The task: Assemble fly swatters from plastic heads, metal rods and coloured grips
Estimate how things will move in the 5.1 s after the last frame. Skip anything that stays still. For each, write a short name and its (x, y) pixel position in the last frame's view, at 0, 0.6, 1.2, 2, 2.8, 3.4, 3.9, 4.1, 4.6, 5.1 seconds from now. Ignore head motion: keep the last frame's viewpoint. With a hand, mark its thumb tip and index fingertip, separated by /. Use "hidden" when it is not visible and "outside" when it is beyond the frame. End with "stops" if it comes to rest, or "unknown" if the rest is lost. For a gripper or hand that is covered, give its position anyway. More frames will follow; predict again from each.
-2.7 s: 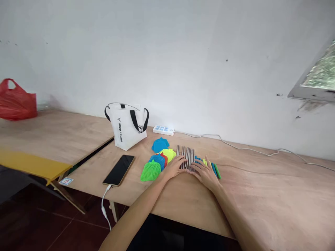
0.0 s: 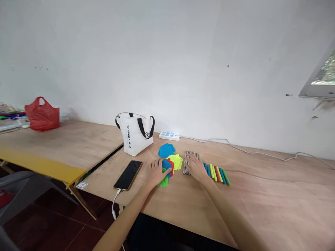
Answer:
green fly swatter head: (164, 178) (165, 178) (164, 174) (164, 177) (162, 174) (162, 171) (163, 171) (162, 170) (158, 170) (159, 169)
stack of red, yellow and blue swatter heads: (171, 158) (169, 156) (166, 153) (166, 152) (166, 151) (166, 150) stops
left hand: (170, 167)/(165, 160) (171, 169)/(165, 159) (167, 163)/(162, 157) (163, 160)/(162, 155) (162, 156)/(161, 152) (164, 155)/(163, 151) (164, 154)/(164, 151) (164, 154)/(164, 151) (161, 151)/(163, 149) (161, 153)/(162, 149)
right hand: (186, 163)/(182, 158) (174, 158)/(177, 157) (173, 156)/(172, 155) (167, 165)/(168, 155) (166, 156)/(171, 151) (167, 153)/(172, 150) (166, 153)/(172, 149) (166, 153)/(170, 149) (162, 156)/(167, 151) (162, 152)/(167, 148)

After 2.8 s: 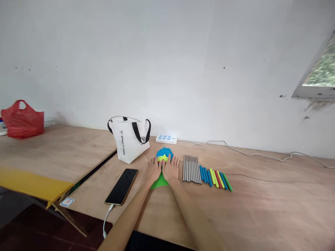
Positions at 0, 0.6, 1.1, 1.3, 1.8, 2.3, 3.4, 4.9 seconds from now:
green fly swatter head: (160, 181) (160, 178) (161, 178) (160, 177) (156, 177) (157, 177) stops
left hand: (160, 161)/(158, 157) (161, 160)/(160, 156) (161, 159)/(161, 156) (161, 159)/(161, 156) (158, 157)/(160, 153) (159, 159)/(160, 153) (161, 156)/(161, 154) (207, 185)/(205, 171)
right hand: (164, 162)/(169, 155) (164, 158)/(170, 155) (164, 158)/(169, 153) (164, 158)/(168, 154) (160, 162)/(165, 156) (160, 157)/(165, 153) (155, 185)/(167, 172) (208, 176)/(205, 168)

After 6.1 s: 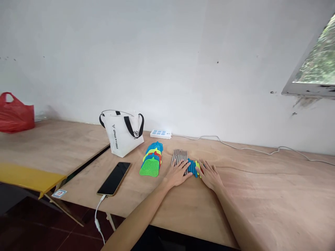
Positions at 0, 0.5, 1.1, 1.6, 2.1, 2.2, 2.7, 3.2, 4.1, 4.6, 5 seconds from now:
bunch of metal rods: (180, 160) (175, 160) (173, 160) (173, 161) (172, 160) (172, 160) stops
bunch of coloured grips: (197, 169) (191, 166) (192, 167) (192, 167) (189, 165) (189, 165) (189, 165) (190, 167) stops
left hand: (193, 174)/(192, 164) (186, 171)/(185, 162) (188, 171)/(192, 164) (189, 171)/(189, 164) (184, 168)/(181, 159) (183, 167)/(180, 158) (179, 164)/(176, 159) (180, 165)/(176, 158) (186, 174)/(185, 164) stops
right hand: (198, 168)/(198, 160) (188, 167)/(188, 159) (192, 167)/(192, 159) (192, 167)/(193, 159) (184, 169)/(184, 159) (183, 168)/(183, 159) (183, 169)/(181, 161) (192, 166)/(191, 159) (205, 165)/(201, 162) (205, 168)/(201, 165) (200, 169)/(198, 164)

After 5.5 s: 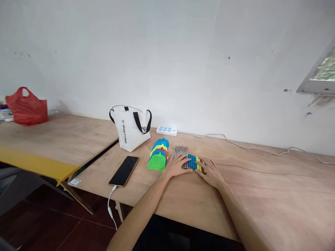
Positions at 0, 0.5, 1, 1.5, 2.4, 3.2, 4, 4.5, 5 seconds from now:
left hand: (193, 171)/(192, 160) (192, 170)/(191, 157) (193, 171)/(191, 158) (192, 171)/(190, 158) (181, 191)/(185, 187) (182, 189)/(184, 184) (182, 189)/(184, 184) (183, 189)/(184, 184) (168, 173)/(166, 164)
right hand: (196, 170)/(194, 163) (205, 171)/(204, 162) (203, 172)/(201, 165) (204, 172)/(203, 162) (208, 175)/(205, 167) (197, 189)/(193, 187) (197, 189)/(193, 186) (197, 191)/(193, 186) (205, 184)/(201, 177)

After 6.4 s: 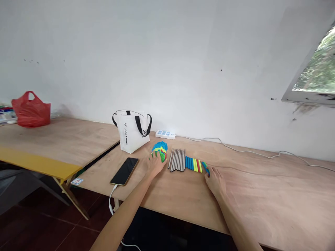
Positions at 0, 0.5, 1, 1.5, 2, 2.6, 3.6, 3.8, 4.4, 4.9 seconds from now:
green fly swatter head: (160, 156) (156, 171) (145, 180) (141, 181) stops
blue fly swatter head: (159, 153) (159, 171) (154, 178) (151, 177) stops
blue grip: (205, 167) (220, 182) (219, 191) (219, 191) (219, 191) (219, 191) (219, 191) (215, 191) (206, 192) (193, 193)
green grip: (207, 168) (221, 181) (218, 192) stops
metal rod: hidden hidden hidden (184, 162) (186, 190) (189, 192) (183, 190) (183, 191) (183, 189) (180, 191)
metal rod: hidden hidden hidden (183, 161) (188, 189) (189, 190) (183, 186) stops
left hand: (165, 160)/(159, 152) (156, 179)/(157, 159) (151, 187)/(161, 170) (171, 181)/(174, 175) (171, 175)/(173, 175) (173, 176)/(176, 174) (183, 192)/(182, 190) (183, 193)/(181, 190) (181, 189)/(180, 189) (182, 192)/(180, 191)
right hand: (206, 175)/(205, 169) (226, 190)/(221, 183) (203, 190)/(197, 184) (185, 180)/(181, 174) (191, 215)/(189, 214) (207, 196)/(201, 195) (194, 191)/(188, 187) (207, 186)/(203, 184) (206, 192)/(204, 193) (192, 193)/(191, 195)

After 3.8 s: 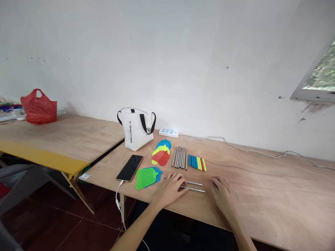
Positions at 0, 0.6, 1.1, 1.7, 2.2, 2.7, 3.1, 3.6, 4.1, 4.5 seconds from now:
blue grip: (221, 189) (211, 189) (198, 190) (199, 190) (200, 189) (194, 186) stops
green grip: (230, 189) (230, 189) (230, 189) (230, 189) (230, 189) (216, 187) (209, 184) (202, 184) (189, 184) (192, 181)
metal rod: (187, 188) (188, 186) (185, 187) (184, 187) (184, 186) (182, 184) stops
left hand: (188, 190)/(186, 187) (186, 186)/(184, 186) (186, 189)/(185, 188) (187, 186)/(183, 182) (187, 186)/(183, 182) (184, 183)/(181, 183) (182, 182)/(184, 183) (184, 184)/(187, 184) (183, 184)/(185, 182) (182, 186)/(185, 185)
right hand: (211, 184)/(207, 182) (210, 190)/(208, 190) (196, 190)/(195, 192) (196, 189)/(194, 189) (198, 188)/(196, 187) (213, 186)/(214, 189) (208, 186)/(206, 186) (204, 186)/(200, 185) (200, 187)/(193, 180) (199, 187)/(194, 179)

